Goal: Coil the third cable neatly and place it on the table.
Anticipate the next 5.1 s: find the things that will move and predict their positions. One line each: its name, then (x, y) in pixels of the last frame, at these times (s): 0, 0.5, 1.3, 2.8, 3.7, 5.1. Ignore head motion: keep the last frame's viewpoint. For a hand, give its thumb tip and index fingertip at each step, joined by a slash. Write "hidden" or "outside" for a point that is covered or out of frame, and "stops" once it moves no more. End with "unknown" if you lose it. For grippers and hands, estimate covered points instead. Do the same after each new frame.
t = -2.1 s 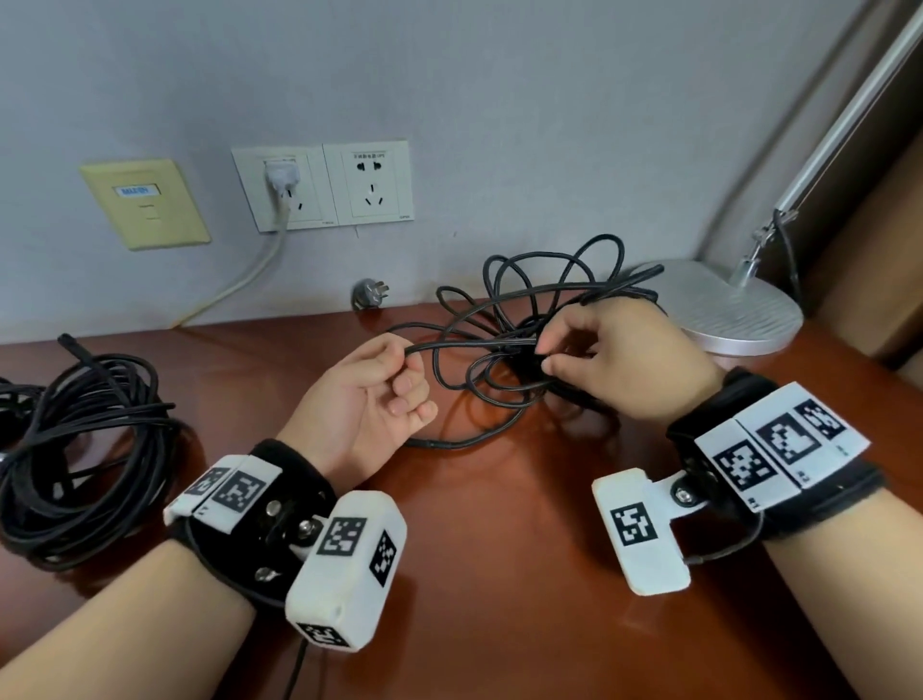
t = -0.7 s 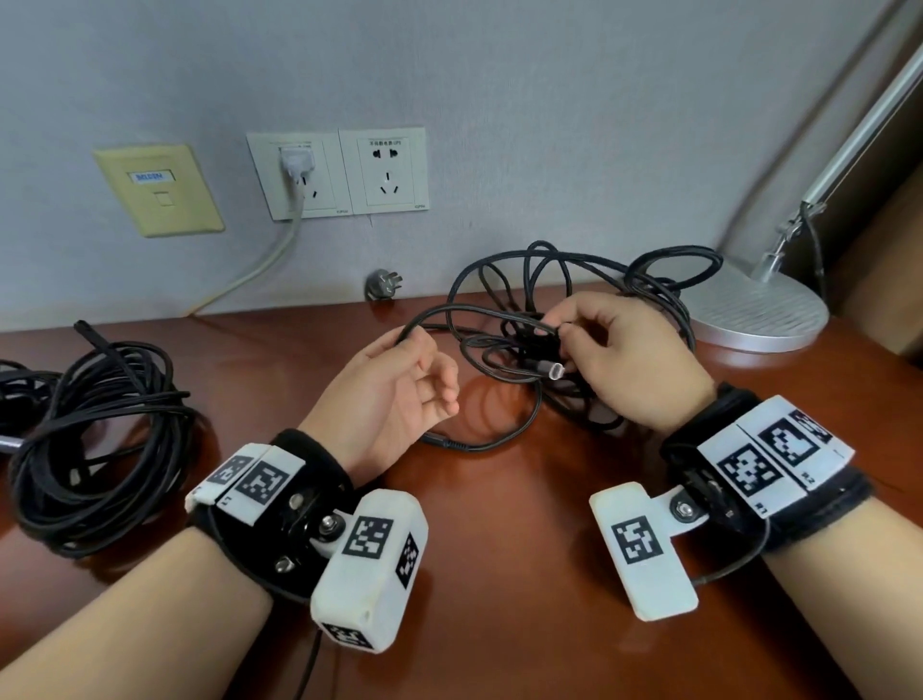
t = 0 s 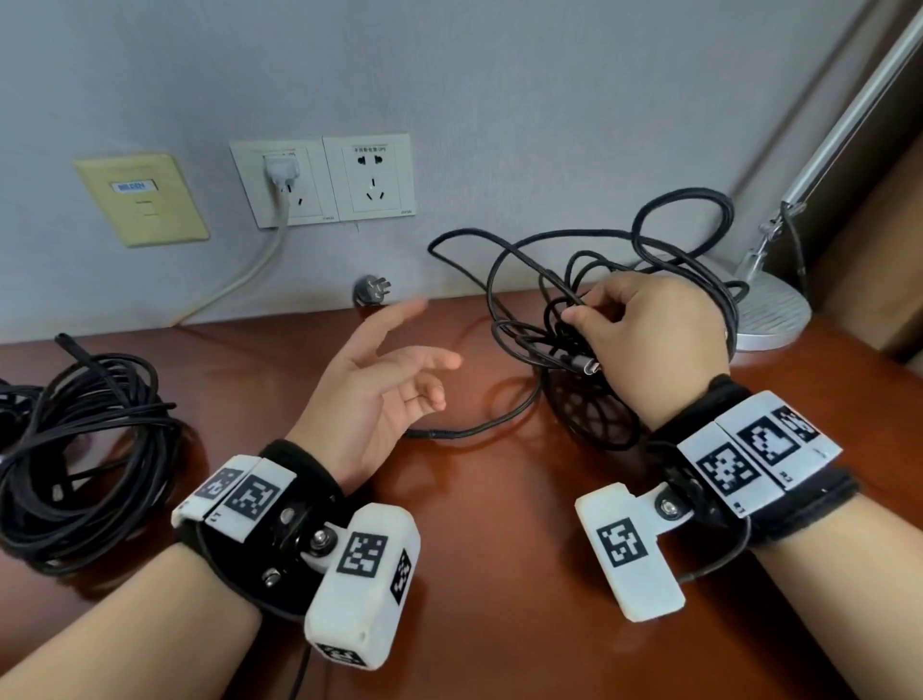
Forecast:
long black cable: (555, 325) (521, 325) (513, 331) (528, 308) (534, 347) (575, 293)
left hand: (435, 357)/(437, 310) (466, 366)/(471, 345) (459, 376)/(437, 396) (472, 337)/(449, 377) (467, 332)/(438, 365) (456, 350)/(468, 320)
right hand: (561, 304)/(578, 316) (486, 383)/(458, 354) (508, 377)/(488, 363) (518, 365)/(503, 349) (567, 336)/(494, 312) (606, 266)/(643, 304)

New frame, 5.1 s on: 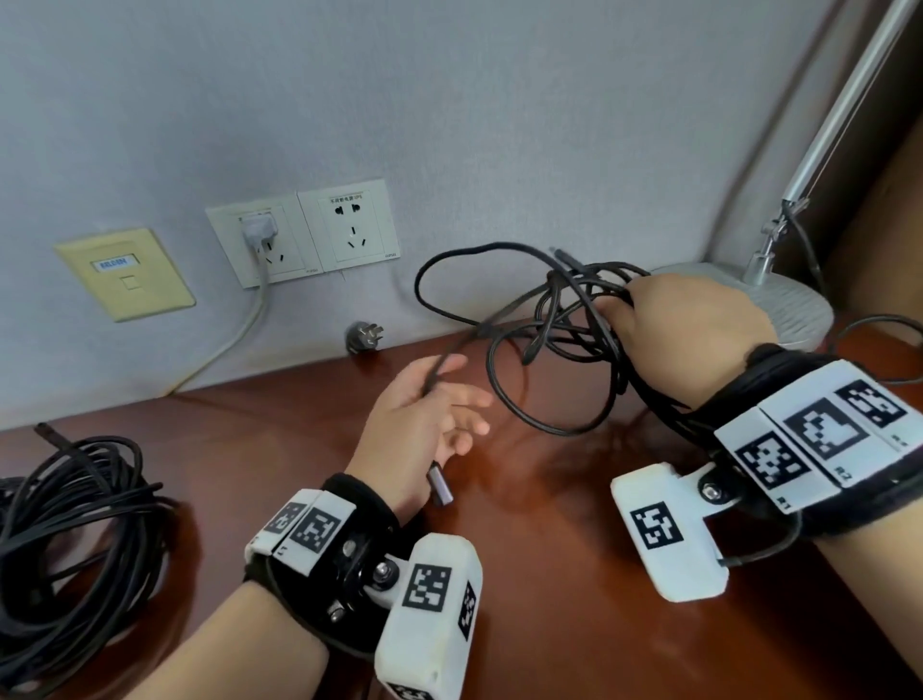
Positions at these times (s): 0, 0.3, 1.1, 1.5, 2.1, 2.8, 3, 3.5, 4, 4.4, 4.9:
long black cable: (570, 325) (554, 350) (537, 352) (622, 334) (491, 389) (526, 365) (523, 361) (516, 377) (528, 373) (584, 325) (584, 354)
left hand: (451, 396)/(461, 364) (430, 382)/(412, 351) (534, 408)/(547, 438) (371, 377)/(362, 414) (357, 381)/(352, 414) (388, 409)/(349, 382) (396, 422)/(390, 382) (423, 428)/(434, 401) (496, 436)/(505, 406) (519, 451)/(501, 460) (543, 466)/(536, 426)
right hand: (600, 293)/(645, 330) (606, 334)/(618, 348) (581, 325)/(598, 348) (676, 295)/(681, 315) (532, 375)/(512, 382) (552, 284)/(568, 344) (552, 286)/(562, 323) (593, 406)/(572, 375) (574, 346)/(565, 369) (616, 267)/(614, 302) (570, 289)/(575, 298)

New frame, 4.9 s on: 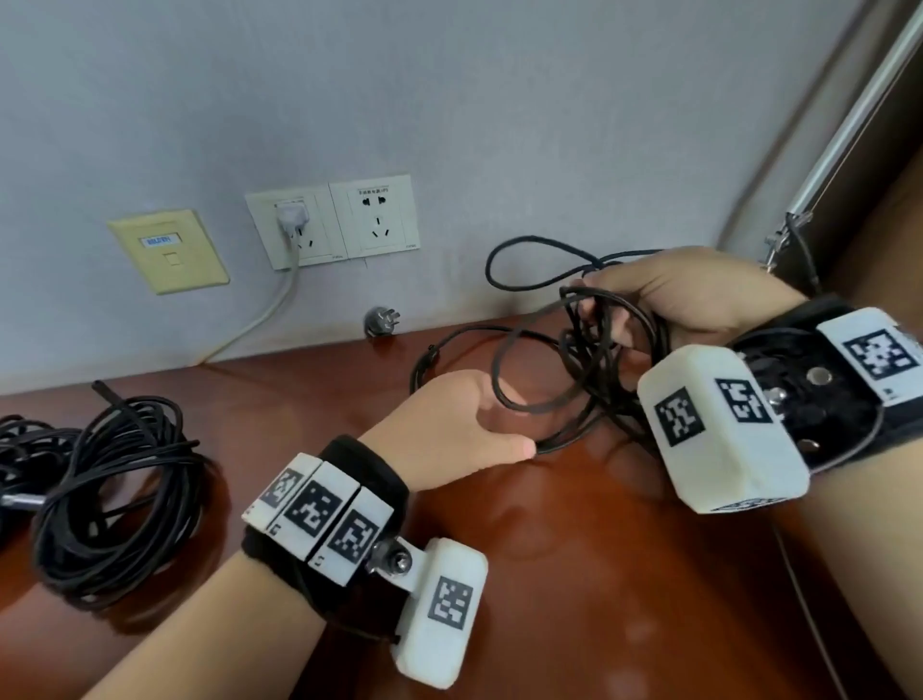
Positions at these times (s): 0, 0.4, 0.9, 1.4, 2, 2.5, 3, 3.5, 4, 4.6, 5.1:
long black cable: (584, 346) (560, 346) (445, 421) (437, 392) (426, 415) (463, 424) (496, 412) (461, 404) (407, 398) (416, 391) (430, 381)
left hand: (541, 444)/(537, 409) (519, 366)/(492, 416) (359, 247)/(276, 337) (202, 282)/(239, 276) (209, 271)/(226, 325) (370, 289)/(385, 297) (133, 227)/(184, 271) (170, 280)/(230, 289) (195, 264)/(228, 268) (296, 236)/(325, 297) (265, 324)/(210, 261)
right hand: (575, 287)/(580, 296) (574, 251)/(581, 261) (450, 275)/(479, 171) (475, 240)/(441, 255) (423, 304)/(429, 303) (422, 286)/(402, 283) (588, 311)/(589, 327) (543, 306)/(510, 275) (456, 406)/(444, 422) (431, 323)/(430, 304) (483, 285)/(477, 317)

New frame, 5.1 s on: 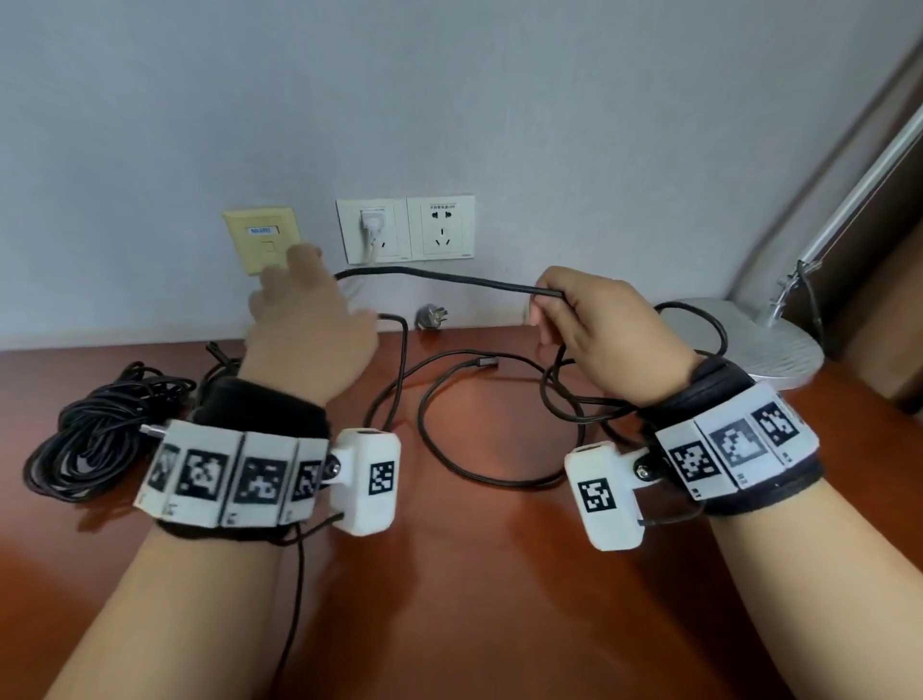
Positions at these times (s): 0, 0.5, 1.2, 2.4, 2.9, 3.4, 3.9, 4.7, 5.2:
long black cable: (490, 368) (479, 368) (488, 370) (501, 374) (483, 401) (493, 372) (518, 386) (506, 387) (471, 362)
left hand: (369, 311)/(331, 258) (389, 210)/(405, 252) (431, 314)/(443, 269) (428, 300)/(392, 262) (467, 266)/(489, 318) (334, 228)/(377, 256) (532, 279)/(546, 356) (520, 312)/(534, 342) (361, 253)/(383, 273)
right hand: (541, 298)/(533, 322) (482, 405)/(480, 364) (604, 257)/(594, 275) (576, 272)/(571, 298) (484, 369)/(473, 357) (570, 316)/(587, 343) (504, 319)/(492, 325) (543, 360)/(538, 360) (583, 339)/(603, 360)

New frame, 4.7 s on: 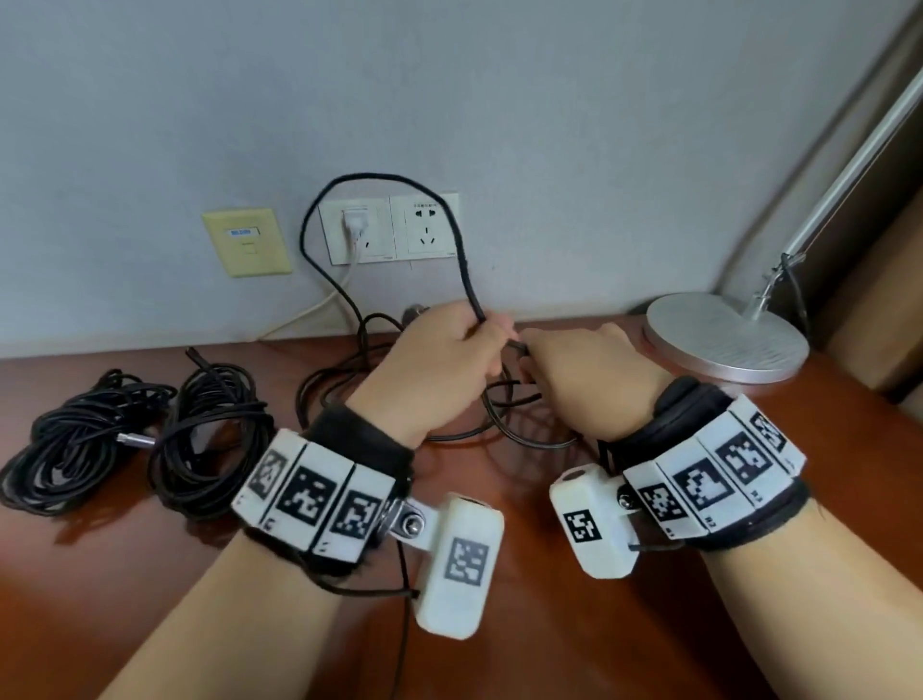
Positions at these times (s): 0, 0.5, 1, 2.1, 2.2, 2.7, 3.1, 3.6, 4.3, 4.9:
long black cable: (490, 387) (455, 362) (507, 387) (450, 374) (447, 366) (525, 346) (526, 368) (499, 396) (502, 395) (443, 378)
left hand: (502, 311)/(516, 341) (340, 254)/(362, 274) (525, 306)/(520, 301) (392, 209)/(413, 248) (351, 196)/(376, 229) (520, 287)/(413, 162) (545, 368)/(496, 388) (415, 341)/(406, 368) (490, 321)/(491, 304) (282, 211)/(319, 224)
right hand: (528, 359)/(523, 359) (568, 336)/(588, 357) (521, 342)/(531, 351) (467, 370)/(470, 379) (473, 393)/(478, 401) (521, 304)/(524, 328) (524, 302)/(534, 346) (565, 236)/(550, 281) (492, 333)/(499, 350) (540, 356)/(567, 366)

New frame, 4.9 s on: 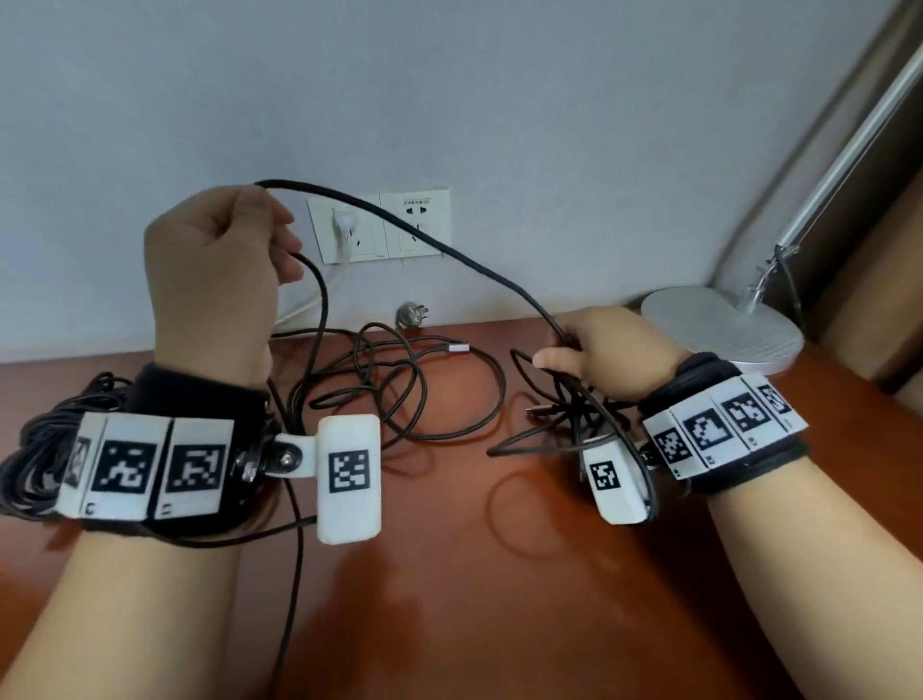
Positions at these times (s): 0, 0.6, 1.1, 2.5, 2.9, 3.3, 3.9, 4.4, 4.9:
long black cable: (433, 375) (415, 374) (431, 377) (485, 381) (424, 361) (481, 358) (438, 345) (418, 345) (448, 357)
left hand: (265, 209)/(302, 222) (634, 441)/(545, 298) (567, 448)/(535, 422) (450, 266)/(465, 294) (259, 198)/(292, 222) (444, 312)/(402, 275) (341, 213)/(362, 262) (270, 231)/(302, 257) (437, 334)/(421, 232)
right hand: (532, 352)/(559, 362) (531, 283)/(558, 316) (554, 259)/(570, 301) (485, 320)/(486, 326) (529, 297)/(530, 309) (551, 291)/(540, 308) (518, 312)/(543, 317) (478, 397)/(492, 344) (490, 382)/(503, 368)

